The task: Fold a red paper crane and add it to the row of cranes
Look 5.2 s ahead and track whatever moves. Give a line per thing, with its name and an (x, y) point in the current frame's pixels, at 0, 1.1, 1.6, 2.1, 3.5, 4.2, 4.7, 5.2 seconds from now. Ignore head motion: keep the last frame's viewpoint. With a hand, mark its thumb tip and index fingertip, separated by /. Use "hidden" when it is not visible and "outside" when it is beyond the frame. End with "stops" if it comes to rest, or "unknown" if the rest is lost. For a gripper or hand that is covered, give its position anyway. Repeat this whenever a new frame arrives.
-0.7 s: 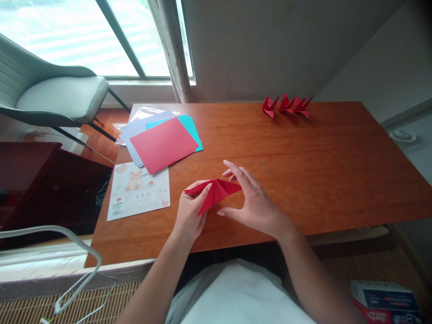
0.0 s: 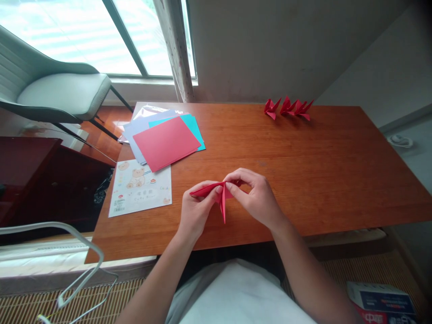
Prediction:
partly folded red origami paper: (223, 191) (223, 184) (229, 195) (229, 194) (230, 196) (231, 188) (224, 182) (225, 183)
left hand: (223, 188)/(222, 187) (221, 185)/(218, 185) (227, 189)/(224, 196) (228, 189)/(227, 197) (234, 201)/(229, 202) (239, 201)/(238, 201) (229, 191)/(232, 189) (224, 189)/(223, 190)
right hand: (228, 184)/(225, 187) (234, 184)/(234, 186) (229, 186)/(231, 193) (231, 184)/(232, 191) (228, 185)/(230, 185) (226, 187)/(227, 190) stops

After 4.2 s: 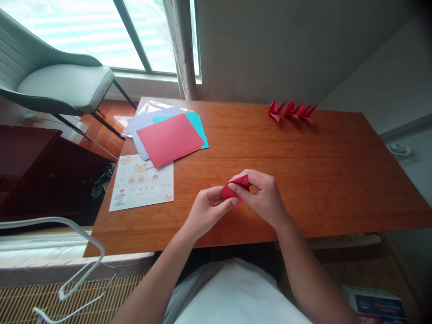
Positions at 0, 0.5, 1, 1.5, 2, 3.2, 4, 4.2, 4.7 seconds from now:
partly folded red origami paper: (234, 187) (228, 181) (229, 182) (230, 186) (229, 184) (235, 189) (231, 184) (230, 186) (224, 177)
left hand: (242, 201)/(240, 201) (233, 190)/(235, 189) (228, 187)/(226, 189) (230, 190)/(228, 193) (228, 186)/(227, 182) (238, 197)/(237, 200) (233, 191)/(232, 187) (235, 192)/(234, 191) (230, 187)/(231, 181)
right hand: (230, 186)/(231, 189) (231, 184)/(230, 187) (232, 188)/(230, 187) (231, 190)/(229, 191) (233, 186)/(230, 184) (233, 177)/(235, 185) (235, 179)/(232, 181) (233, 181)/(231, 182) (238, 183)/(236, 181)

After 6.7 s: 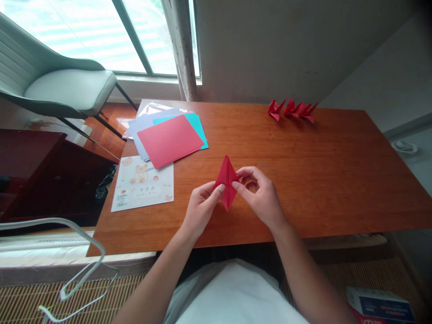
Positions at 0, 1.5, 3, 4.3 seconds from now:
partly folded red origami paper: (227, 183) (235, 181) stops
left hand: (226, 186)/(233, 183) (215, 179)/(214, 177) (232, 192)/(235, 189) (232, 188)/(234, 189)
right hand: (233, 183)/(235, 176) (245, 175)/(243, 176) (244, 192)/(238, 190) (242, 188)/(239, 189)

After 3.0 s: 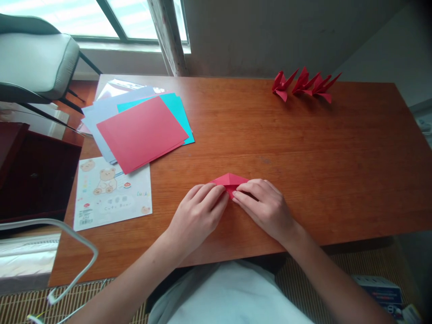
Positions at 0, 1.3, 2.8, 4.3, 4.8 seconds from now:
left hand: (224, 202)/(229, 196) (225, 196)/(228, 195) (225, 190)/(223, 193) stops
right hand: (239, 199)/(232, 197) (236, 195)/(234, 195) (238, 190)/(237, 195) stops

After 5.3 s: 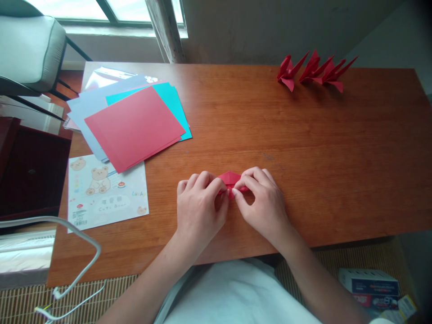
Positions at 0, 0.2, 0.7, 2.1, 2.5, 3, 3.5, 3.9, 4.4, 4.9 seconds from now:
partly folded red origami paper: (230, 182) (230, 182) (231, 182) (230, 183) (229, 183) (230, 183) (228, 186) (227, 187) (225, 186) (221, 185)
left hand: (225, 190)/(222, 196) (224, 190)/(223, 196) (225, 190)/(222, 195) (215, 199)/(226, 187) (218, 208)/(232, 195) (220, 203)/(231, 192) (216, 205)/(227, 192) (225, 208)/(223, 188) (212, 202)/(223, 185) (215, 206)/(222, 198)
right hand: (239, 190)/(238, 195) (240, 191)/(238, 195) (241, 189)/(238, 192) (236, 187)/(234, 188) (239, 192)/(233, 191) (239, 177)/(234, 175) (236, 182)/(234, 179) (232, 202)/(235, 209) (233, 201)/(225, 199) (232, 199)/(226, 198)

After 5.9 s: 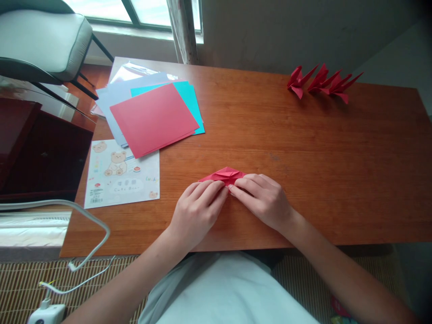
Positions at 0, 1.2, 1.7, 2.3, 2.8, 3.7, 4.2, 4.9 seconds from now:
left hand: (221, 197)/(229, 191) (225, 187)/(226, 189) (223, 184)/(224, 188) (223, 183)/(223, 186) (223, 183)/(224, 188) (225, 183)/(224, 187) (226, 183)/(226, 184) (215, 190)/(226, 181)
right hand: (238, 192)/(229, 192) (233, 187)/(234, 189) (235, 184)/(234, 188) (236, 183)/(236, 188) (237, 183)/(236, 188) (249, 182)/(238, 182) (236, 181)/(233, 181) (235, 182)/(226, 173)

